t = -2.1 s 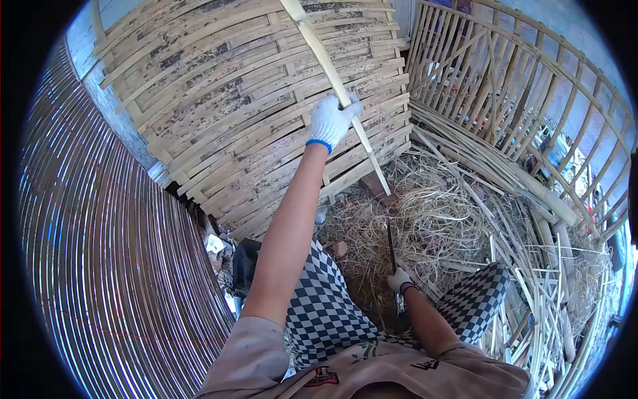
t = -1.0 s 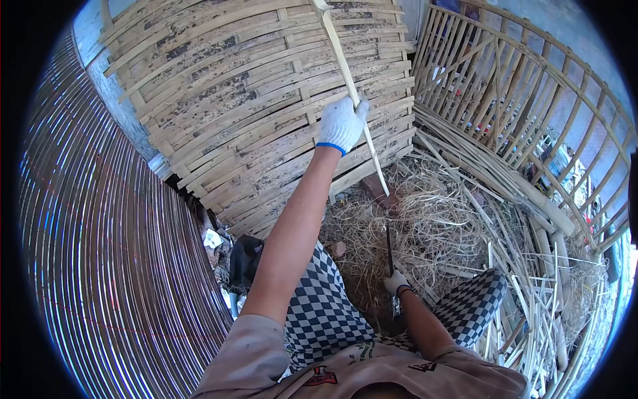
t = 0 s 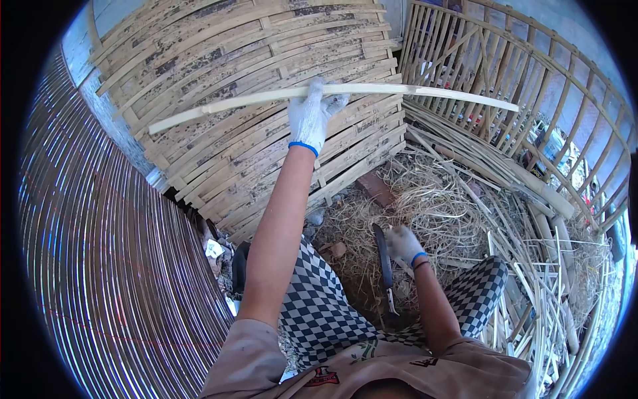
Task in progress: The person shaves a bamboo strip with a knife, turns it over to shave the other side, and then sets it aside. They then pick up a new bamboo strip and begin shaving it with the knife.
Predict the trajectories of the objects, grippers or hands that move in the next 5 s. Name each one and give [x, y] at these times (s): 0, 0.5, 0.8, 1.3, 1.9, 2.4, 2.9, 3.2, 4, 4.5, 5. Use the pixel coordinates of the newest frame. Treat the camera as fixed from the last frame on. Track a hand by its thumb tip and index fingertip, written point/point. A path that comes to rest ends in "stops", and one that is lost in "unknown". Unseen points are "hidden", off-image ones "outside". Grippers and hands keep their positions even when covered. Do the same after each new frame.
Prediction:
long thin bamboo strip: [339, 89] [448, 130] [459, 129] [394, 113] [380, 147] [324, 110] [335, 114] [336, 119] [342, 116] [339, 125] [352, 126]
long dark-bladed knife: [386, 267] [386, 267] [386, 267] [386, 267] [386, 267] [386, 264] [385, 264] [382, 263] [393, 218] [382, 187] [373, 169]
left hand: [318, 79]/[325, 81] [407, 121]/[421, 133] [437, 144]/[430, 158] [385, 95]/[395, 97] [380, 93]/[390, 97] [306, 73]/[312, 79] [327, 84]/[329, 89] [330, 87]/[331, 91] [335, 85]/[335, 89] [329, 68]/[333, 78] [347, 75]/[350, 88]
right hand: [389, 233]/[390, 237] [492, 131]/[479, 121] [485, 111]/[474, 109] [397, 126]/[389, 134] [384, 132]/[377, 141] [384, 272]/[397, 266] [384, 288]/[391, 285] [377, 279]/[384, 283] [388, 258]/[395, 258] [381, 225]/[386, 229] [376, 204]/[386, 203]

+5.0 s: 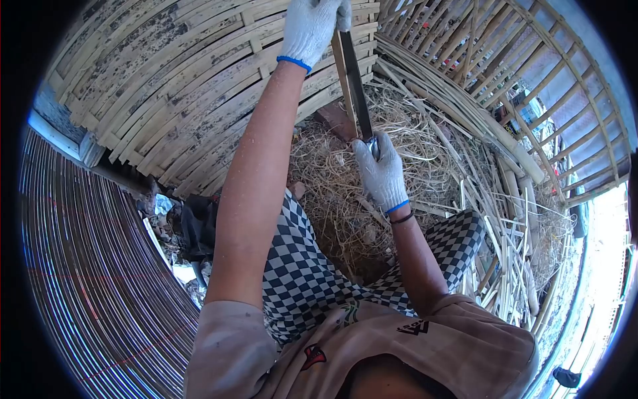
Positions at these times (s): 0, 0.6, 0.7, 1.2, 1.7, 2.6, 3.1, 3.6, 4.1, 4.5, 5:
long thin bamboo strip: [337, 45] [332, 70] [338, 77] [341, 83] [341, 77] [334, 50] [337, 49] [339, 36] [348, 44] [344, 44] [334, 43]
long dark-bladed knife: [359, 102] [349, 90] [352, 93] [356, 100] [354, 113] [346, 99] [341, 90] [356, 122] [334, 102] [333, 95] [336, 96]
left hand: outside outside/[327, 4] outside/[332, 3] outside outside/[328, 0] outside/[318, 4] outside/[315, 16] outside/[319, 2] outside outside outside
right hand: [357, 145]/[366, 143] [345, 125]/[357, 121] [343, 126]/[357, 122] [351, 133]/[363, 123] [353, 146]/[360, 144] [346, 142]/[358, 132] [346, 141]/[354, 130] [357, 157]/[361, 153] [356, 151]/[356, 145] [353, 147]/[355, 139] [351, 145]/[352, 140]

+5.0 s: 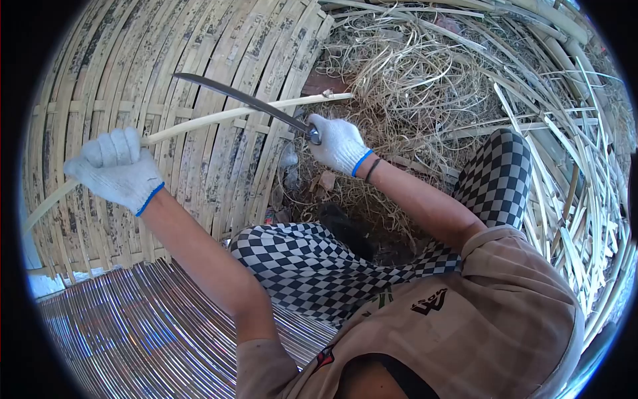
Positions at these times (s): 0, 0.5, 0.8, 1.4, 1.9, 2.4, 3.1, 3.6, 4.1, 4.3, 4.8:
long thin bamboo strip: [167, 134] [169, 133] [169, 134] [165, 142] [172, 143] stops
long dark-bladed knife: [264, 107] [287, 100] [362, 112] [361, 114] [250, 108] [249, 111] [322, 99] [327, 98] [347, 104] [303, 94] [357, 105]
left hand: [68, 159]/[102, 177] [65, 164]/[101, 175] [66, 165]/[102, 176] [70, 167]/[107, 189] [63, 186]/[113, 195] [66, 176]/[111, 188] [72, 181]/[115, 185] [77, 172]/[116, 187] [76, 173]/[116, 187] [71, 174]/[113, 182] [77, 168]/[115, 186]
right hand: [315, 139]/[316, 130] [328, 134]/[329, 126] [373, 144]/[372, 143] [375, 146]/[377, 147] [311, 142]/[310, 135] [312, 144]/[311, 135] [350, 137]/[350, 136] [353, 134]/[355, 134] [363, 135]/[367, 135] [335, 128]/[337, 127] [370, 139]/[374, 141]

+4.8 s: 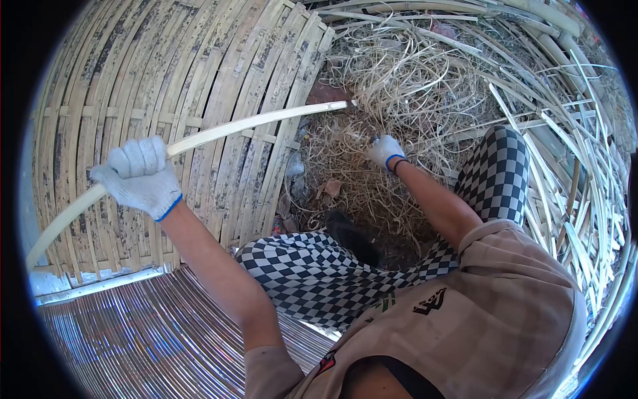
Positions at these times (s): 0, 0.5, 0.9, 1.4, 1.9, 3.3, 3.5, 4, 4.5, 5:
long thin bamboo strip: [182, 146] [179, 147] [169, 149] [169, 149] [175, 141] [177, 140] [175, 144] [177, 144] [174, 144] [166, 137]
long dark-bladed knife: [359, 114] [379, 127] [373, 125] [360, 113] [258, 109] [280, 111] [323, 107] [333, 108] [360, 116] [287, 111]
left hand: [91, 165]/[127, 185] [88, 168]/[125, 182] [88, 208]/[126, 167] [88, 215]/[123, 179] [85, 204]/[127, 177] [86, 202]/[125, 174] [89, 204]/[125, 177] [94, 205]/[129, 178] [91, 205]/[129, 177] [93, 173]/[127, 150]
right hand: [373, 146]/[377, 148] [381, 161]/[382, 159] [380, 160]/[381, 161] [361, 139]/[370, 137] [301, 143]/[307, 135] [325, 140]/[326, 134] [342, 138]/[344, 135] [349, 137]/[352, 132] [365, 142]/[372, 138] [318, 151]/[325, 143]

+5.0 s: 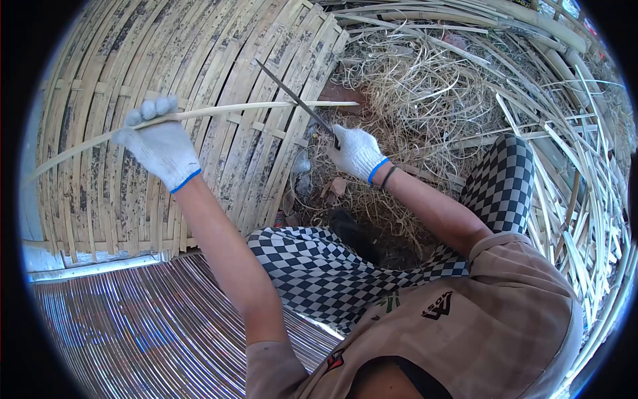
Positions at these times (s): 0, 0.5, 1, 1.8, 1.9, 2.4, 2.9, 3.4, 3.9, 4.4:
long thin bamboo strip: [185, 115] [197, 115] [198, 116] [196, 127] [197, 128] [195, 126] [197, 132] [194, 130] [189, 134] [192, 144]
long dark-bladed knife: [303, 105] [277, 102] [305, 96] [328, 99] [292, 98] [332, 102] [334, 103] [350, 112] [370, 118] [358, 121]
left hand: [106, 142]/[143, 123] [105, 133]/[150, 136] [108, 138]/[151, 136] [111, 150]/[148, 147] [112, 153]/[149, 148] [109, 154]/[148, 146] [108, 170]/[150, 153] [108, 167]/[150, 152] [108, 167]/[150, 157] [124, 150]/[153, 165]
right hand: [331, 146]/[338, 139] [317, 141]/[323, 134] [329, 129]/[332, 129] [344, 126]/[345, 123] [332, 128]/[333, 124] [347, 132]/[350, 132] [346, 130]/[349, 130] [361, 139]/[363, 138] [376, 140]/[381, 141] [363, 126]/[361, 140]

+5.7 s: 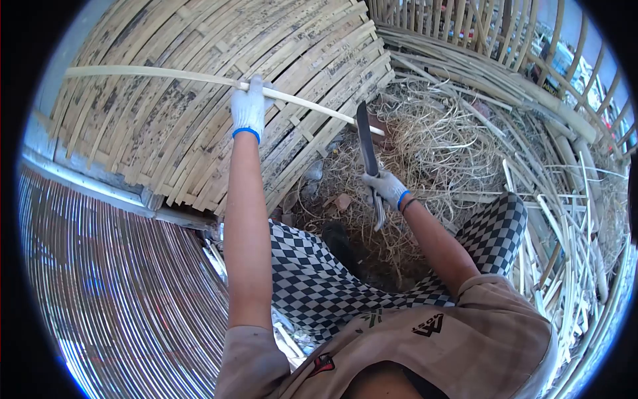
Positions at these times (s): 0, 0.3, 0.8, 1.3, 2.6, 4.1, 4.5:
long thin bamboo strip: [231, 83] [218, 97] [205, 97] [203, 73] [213, 80] [224, 59] [227, 59]
long dark-bladed knife: [370, 160] [383, 200] [370, 220] stops
left hand: [255, 76]/[260, 80] [202, 78]/[210, 77] [173, 91]/[197, 82] [187, 83]/[202, 74] [187, 86]/[204, 78] [211, 78]/[218, 66] [214, 77]/[226, 70]
right hand: [363, 177]/[366, 184] [381, 214]/[392, 216] [360, 219]/[371, 195] [366, 227]/[376, 227] [369, 241]/[377, 238] [375, 246]/[381, 243] [377, 242]/[380, 237]

